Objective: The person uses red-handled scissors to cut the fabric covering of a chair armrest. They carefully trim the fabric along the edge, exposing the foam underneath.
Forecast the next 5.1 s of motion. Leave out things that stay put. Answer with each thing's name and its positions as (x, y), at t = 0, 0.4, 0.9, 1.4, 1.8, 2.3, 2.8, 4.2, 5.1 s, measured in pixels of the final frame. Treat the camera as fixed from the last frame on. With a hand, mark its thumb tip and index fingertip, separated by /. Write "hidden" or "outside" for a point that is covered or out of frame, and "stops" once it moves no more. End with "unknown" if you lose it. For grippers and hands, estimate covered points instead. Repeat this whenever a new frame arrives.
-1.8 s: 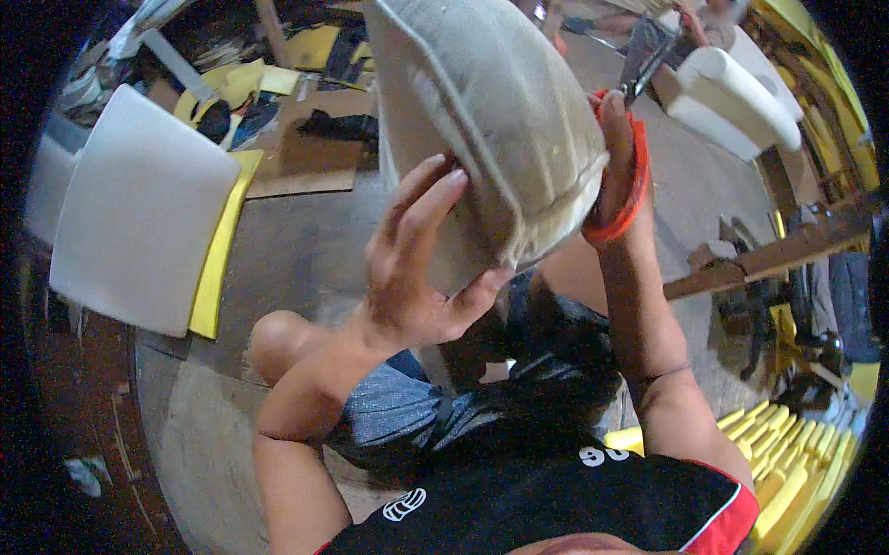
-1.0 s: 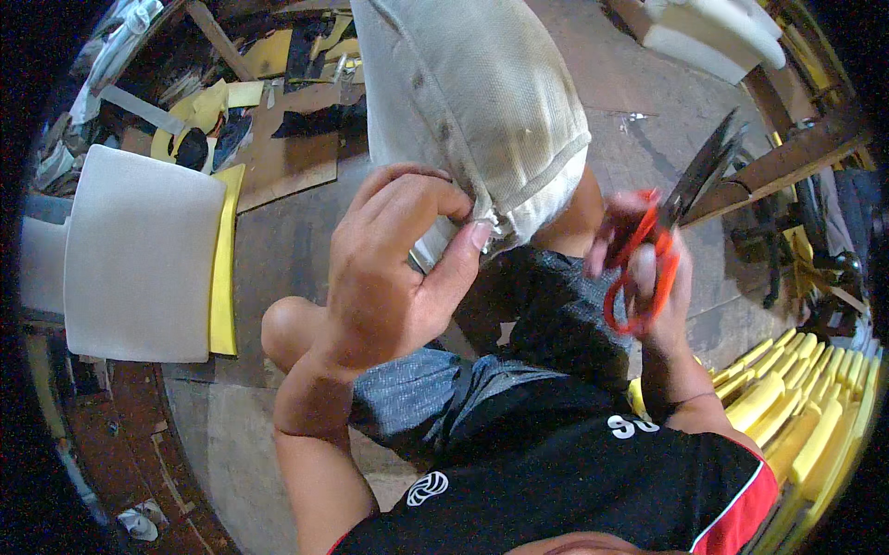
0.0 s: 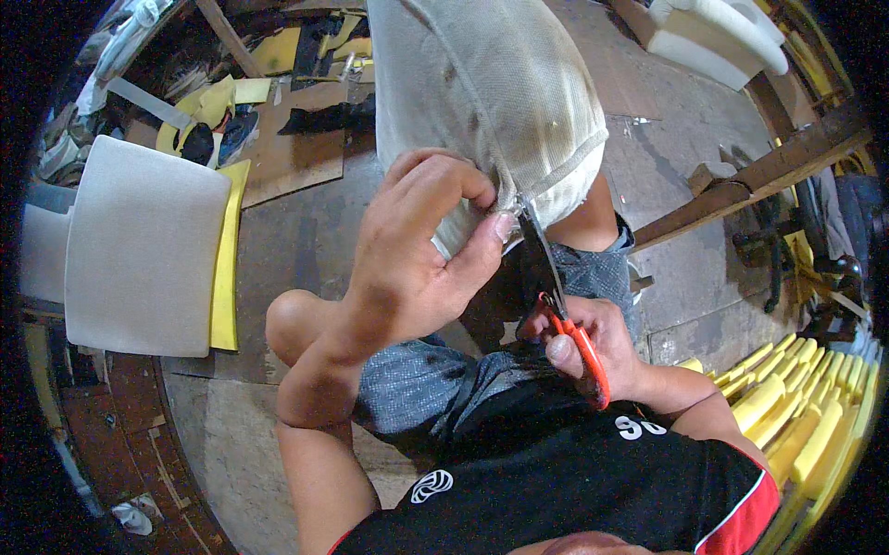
left hand: (486, 222)/(478, 207) (488, 217)/(483, 202) (493, 219)/(488, 203) (496, 217)/(488, 204) (498, 218)/(490, 206) (476, 210)/(470, 195) (484, 210)/(478, 200) (478, 211)/(471, 205) (459, 204)/(455, 203)
right hand: (537, 349)/(544, 344) (527, 347)/(552, 346) (553, 353)/(567, 368) (557, 345)/(559, 364) (547, 340)/(564, 360) (532, 354)/(554, 361) (541, 343)/(554, 356) (533, 331)/(548, 336) (535, 330)/(555, 324)

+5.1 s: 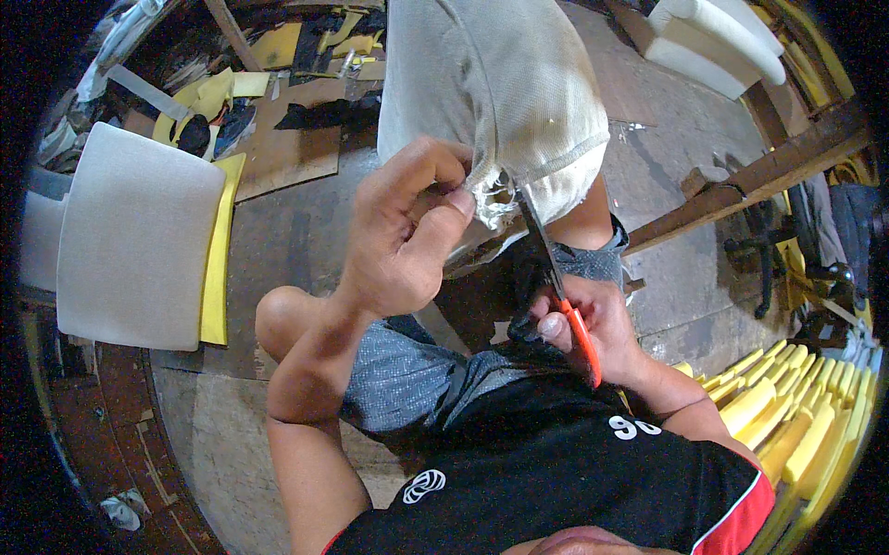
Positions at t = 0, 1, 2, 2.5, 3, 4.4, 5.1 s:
red-handled scissors: (560, 293) (557, 284) (616, 124) (586, 95) (624, 143) (578, 320) (564, 320)
beige fabric-covered chair armrest: (493, 108) (490, 108) (482, 108) (477, 110) (460, 137) (498, 199) (496, 202)
left hand: (456, 195)/(453, 194) (477, 210)/(469, 201) (461, 201)/(448, 197) (456, 196)/(444, 190) (549, 267)/(546, 247) (522, 254)/(517, 247) (521, 256)/(516, 255)
right hand: (528, 324)/(548, 320) (525, 310)/(553, 310) (556, 136)/(571, 96) (545, 101)/(535, 94) (572, 161)/(568, 131) (590, 296)/(562, 355) (573, 301)/(543, 359)

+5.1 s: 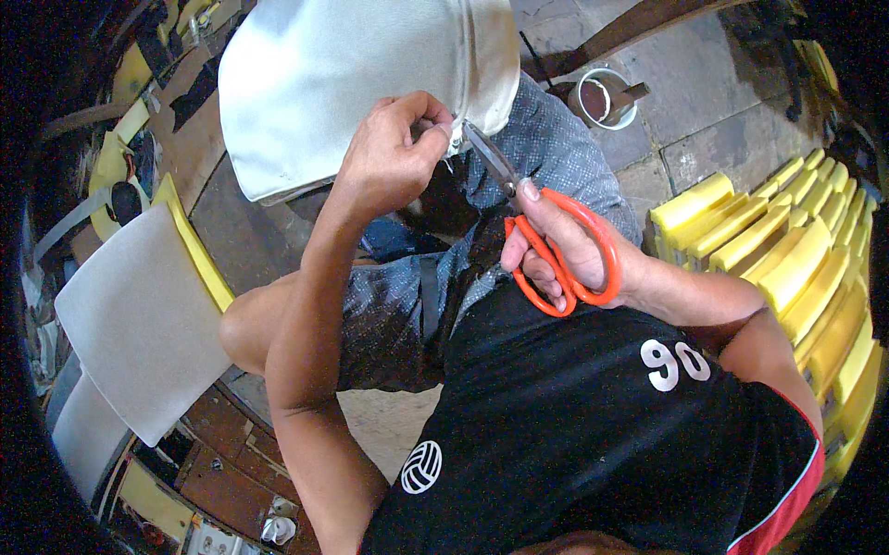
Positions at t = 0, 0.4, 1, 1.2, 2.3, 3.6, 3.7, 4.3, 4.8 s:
red-handled scissors: (528, 208) (529, 210) (525, 207) (520, 206) (513, 203) (513, 199) stops
left hand: (439, 129)/(438, 125) (438, 131)/(436, 122) (428, 124)/(429, 117) (430, 124)/(430, 118) (435, 127)/(434, 120) (444, 115)/(431, 117) (445, 115)/(433, 116) (426, 105)/(418, 104) (433, 109)/(423, 108)
right hand: (530, 180)/(516, 266) (530, 186)/(528, 264) (529, 180)/(518, 263) (523, 179)/(514, 262) (517, 178)/(511, 256) (517, 172)/(506, 256) (515, 172)/(505, 255) (524, 166)/(515, 253) (514, 166)/(504, 251)

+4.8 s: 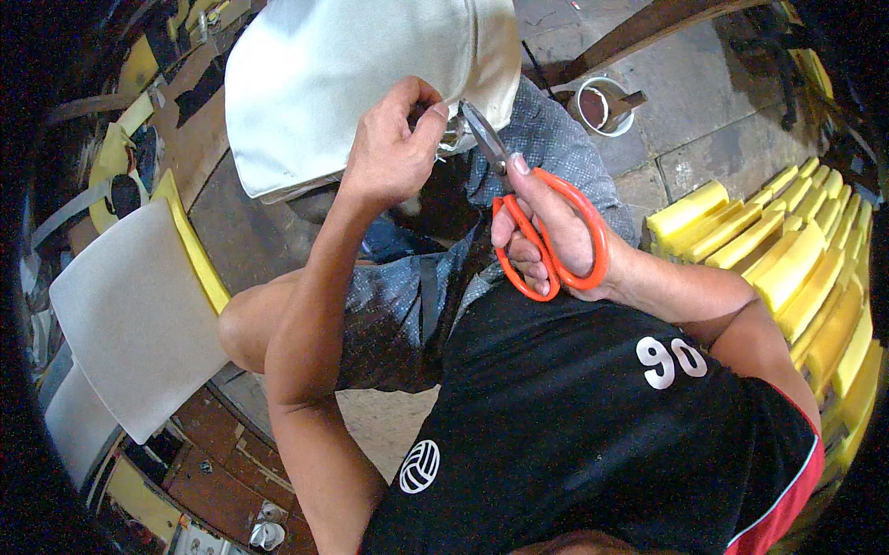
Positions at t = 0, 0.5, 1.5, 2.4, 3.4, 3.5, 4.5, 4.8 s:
red-handled scissors: (515, 186) (515, 186) (508, 179) (497, 87) (512, 178) (512, 179) (509, 169) (512, 170)
left hand: (440, 107)/(430, 106) (437, 105)/(428, 103) (442, 106)/(431, 107) (450, 102)/(443, 97) (438, 96)/(441, 96) (438, 97)/(441, 96) (448, 105)/(450, 94) (441, 102)/(444, 90)
right hand: (519, 160)/(507, 244) (523, 161)/(509, 243) (517, 148)/(500, 233) (473, 116)/(509, 105) (511, 162)/(507, 228) (510, 164)/(506, 230) (508, 155)/(501, 222) (509, 157)/(508, 224)

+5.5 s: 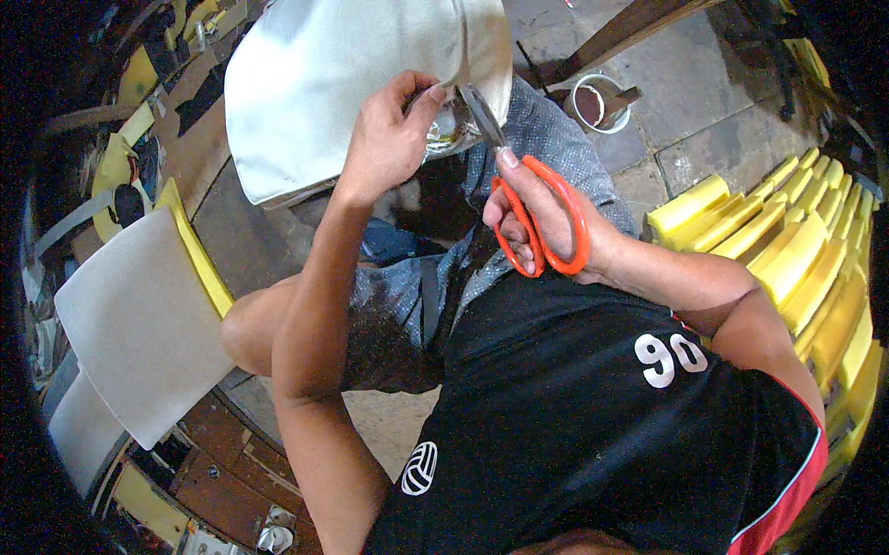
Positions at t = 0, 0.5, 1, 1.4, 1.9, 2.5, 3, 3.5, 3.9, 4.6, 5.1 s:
red-handled scissors: (508, 168) (502, 171) (499, 169) (496, 165) (516, 157) (504, 78) (517, 122) (495, 154) (495, 154) (508, 152) (485, 64)
left hand: (438, 90)/(434, 89) (441, 91)/(434, 94) (440, 91)/(434, 95) (443, 91)/(433, 94) (423, 85)/(420, 84) (442, 89)/(432, 87) (428, 81)/(434, 90) (433, 85)/(439, 95) (435, 87)/(441, 98) (419, 78)/(420, 79) (441, 78)/(431, 69)
right hand: (509, 151)/(499, 221) (501, 156)/(494, 226) (496, 154)/(492, 225) (492, 152)/(490, 221) (509, 149)/(512, 214) (480, 98)/(498, 92) (493, 129)/(503, 164) (492, 143)/(487, 208) (489, 141)/(487, 205) (505, 139)/(497, 205) (470, 86)/(499, 83)

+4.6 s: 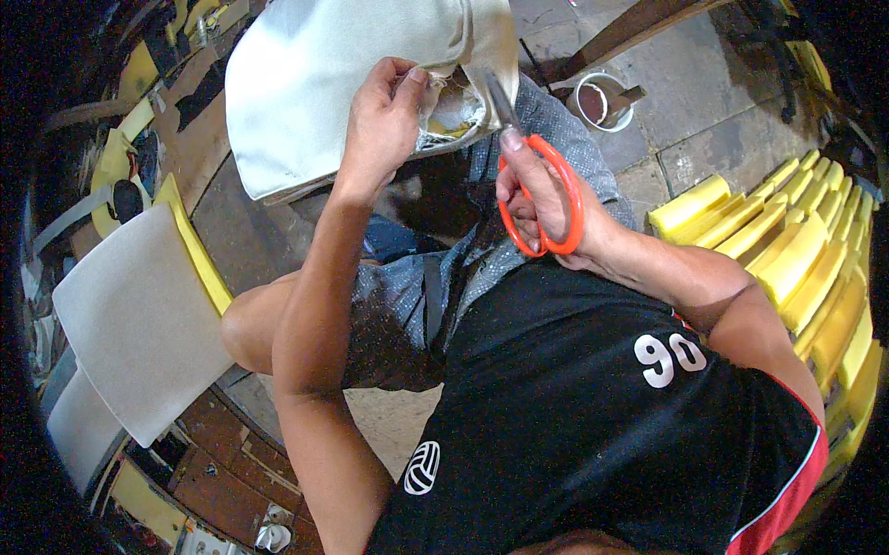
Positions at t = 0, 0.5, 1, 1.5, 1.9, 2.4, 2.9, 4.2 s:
red-handled scissors: (514, 147) (491, 60) (533, 75) (498, 134) (495, 129) (519, 124) (516, 52) (498, 117)
left hand: (424, 72)/(425, 74) (447, 73)/(437, 63) (420, 63)/(426, 72) (427, 69)/(432, 77) (429, 70)/(431, 77) (408, 60)/(413, 63) (436, 51)/(425, 52) (425, 58)/(433, 69)
right hand: (512, 134)/(502, 200) (475, 81)/(504, 79) (494, 93)/(505, 111) (495, 121)/(485, 185) (492, 115)/(483, 181) (495, 125)/(507, 161) (492, 71)/(513, 67) (491, 104)/(489, 164)

